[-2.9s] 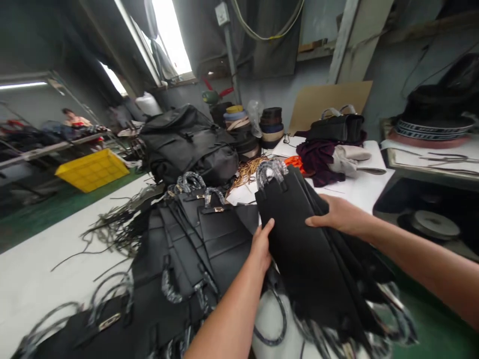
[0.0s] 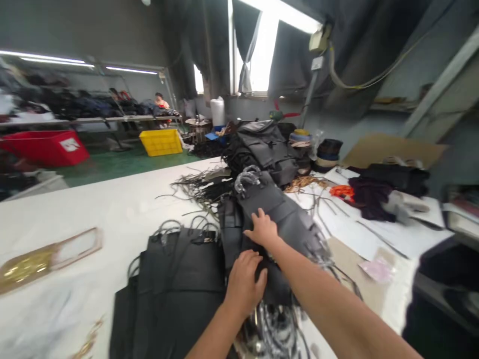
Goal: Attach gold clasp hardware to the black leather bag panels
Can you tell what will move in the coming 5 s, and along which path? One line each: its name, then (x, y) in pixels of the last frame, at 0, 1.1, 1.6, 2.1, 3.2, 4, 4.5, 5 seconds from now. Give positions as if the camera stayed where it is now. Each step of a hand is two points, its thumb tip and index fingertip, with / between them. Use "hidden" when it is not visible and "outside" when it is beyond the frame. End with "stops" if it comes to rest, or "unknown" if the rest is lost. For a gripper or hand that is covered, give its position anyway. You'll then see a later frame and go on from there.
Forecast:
stack of black leather panels: (251, 254) (271, 259) stops
stack of black leather panels: (172, 294) (175, 345) (170, 333) (168, 345) outside outside outside outside
left hand: (261, 270)/(262, 258) (123, 317)/(138, 314) (145, 308)/(151, 293) (132, 339)/(140, 309) outside unknown
right hand: (248, 227)/(253, 213) (198, 297)/(219, 281) (183, 306)/(212, 276) (187, 306)/(216, 275) unknown

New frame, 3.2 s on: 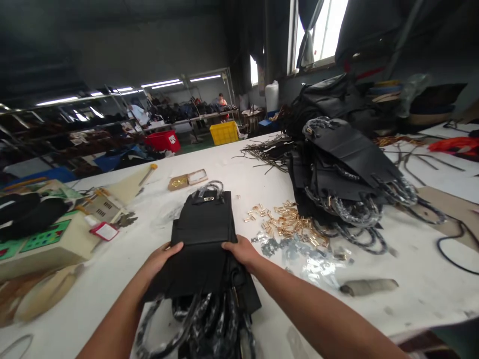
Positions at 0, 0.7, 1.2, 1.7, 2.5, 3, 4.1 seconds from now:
stack of black leather panels: (204, 254) (211, 276) (210, 256) stops
black leather panel with handles: (202, 244) (209, 264) (216, 268) (224, 295) (211, 260) (186, 260) (183, 284)
gray-handled hand tool: (369, 287) (356, 280) (385, 280) stops
left hand: (184, 242)/(181, 242) (163, 326)/(166, 301) (180, 357)/(174, 330) (168, 326)/(160, 308) (208, 226)/(203, 218) (185, 233)/(177, 227) (180, 241)/(177, 233)

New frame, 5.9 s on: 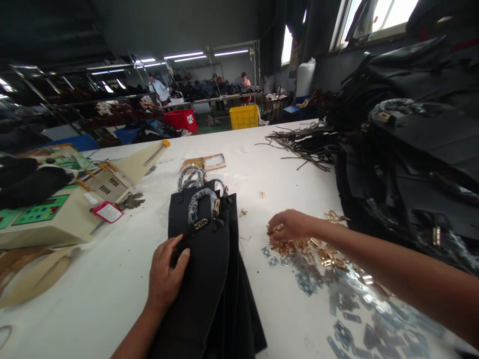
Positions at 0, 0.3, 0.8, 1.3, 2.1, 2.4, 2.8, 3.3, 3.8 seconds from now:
black leather panel with handles: (195, 294) (199, 296) (207, 335) outside outside outside outside hidden hidden
small gold clasp: (263, 193) (261, 196) (260, 251) outside outside (218, 345) outside outside hidden
left hand: (187, 249)/(182, 236) (190, 249)/(182, 235) (203, 248)/(197, 243) outside/(173, 306) (187, 317)/(179, 304) (150, 354)/(175, 321) outside/(229, 337) unknown
right hand: (269, 232)/(266, 227) (263, 200)/(259, 200) (273, 255)/(264, 251) unknown

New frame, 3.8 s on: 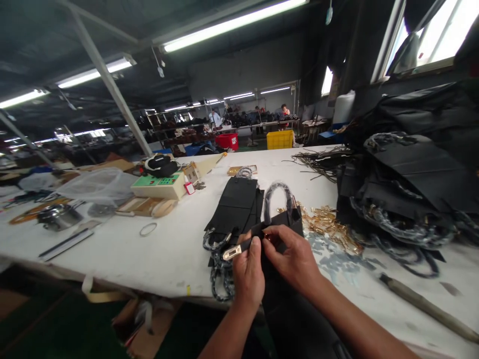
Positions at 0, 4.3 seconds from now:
black leather panel with handles: (292, 304) (268, 287)
left hand: (258, 238)/(264, 231) (245, 235)/(239, 227)
right hand: (268, 241)/(263, 234) (339, 239)/(342, 246)

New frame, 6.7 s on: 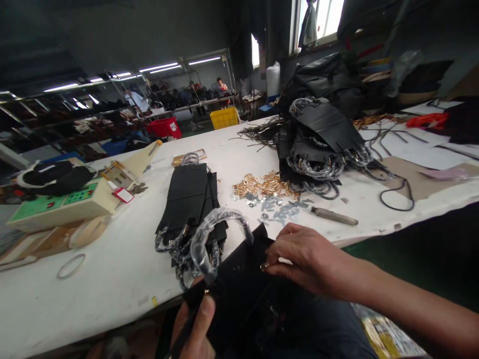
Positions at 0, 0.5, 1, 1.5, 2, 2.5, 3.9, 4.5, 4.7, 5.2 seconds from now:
black leather panel with handles: hidden (228, 287) (237, 293) (240, 302) (244, 312) (246, 317) (251, 312) (252, 327) (250, 327) (246, 321)
small gold clasp: hidden (208, 282) (205, 300) (218, 307) (225, 315) (230, 317) (234, 316) (248, 328) (241, 331) (229, 330)
small gold clasp: (264, 266) (232, 249) (252, 246) (260, 240) (266, 241) (266, 242) (267, 243) (269, 251) (267, 253) (257, 242)
right hand: (270, 276)/(274, 276) (234, 252)/(235, 250) (256, 252)/(257, 251) (266, 244)/(268, 247) (270, 248)/(270, 252) (269, 248)/(270, 251) (271, 248)/(266, 247) (273, 260)/(267, 260) (272, 262)/(266, 259) (263, 258)/(267, 240)

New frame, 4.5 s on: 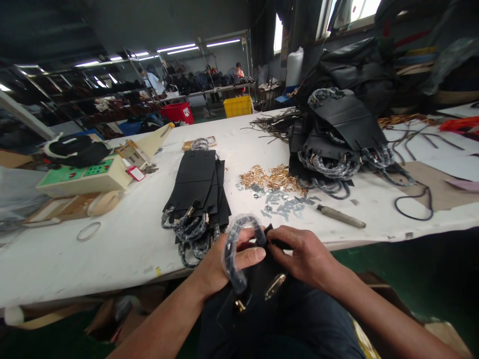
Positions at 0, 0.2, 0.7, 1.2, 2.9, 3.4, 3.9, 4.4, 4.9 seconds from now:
black leather panel with handles: (243, 304) (241, 305) (238, 299) (230, 257) hidden (206, 235) stops
small gold clasp: (239, 305) (233, 306) (222, 305) hidden hidden (192, 228) stops
small gold clasp: (268, 240) (265, 242) (257, 230) (250, 220) hidden (221, 212) stops
gold twist lock: hidden hidden hidden hidden (242, 183) (223, 223) (221, 247) (218, 252) (220, 255)
left hand: (262, 253)/(267, 230) (260, 247)/(265, 229) (251, 245)/(258, 228) (214, 232)/(216, 221) unknown
right hand: (271, 248)/(265, 247) (269, 249)/(264, 246) (261, 245)/(267, 229) (246, 209)/(252, 218) (243, 185)/(242, 186) (225, 225)/(226, 225) (225, 246)/(225, 243) (222, 254)/(227, 257) (227, 260)/(224, 266)

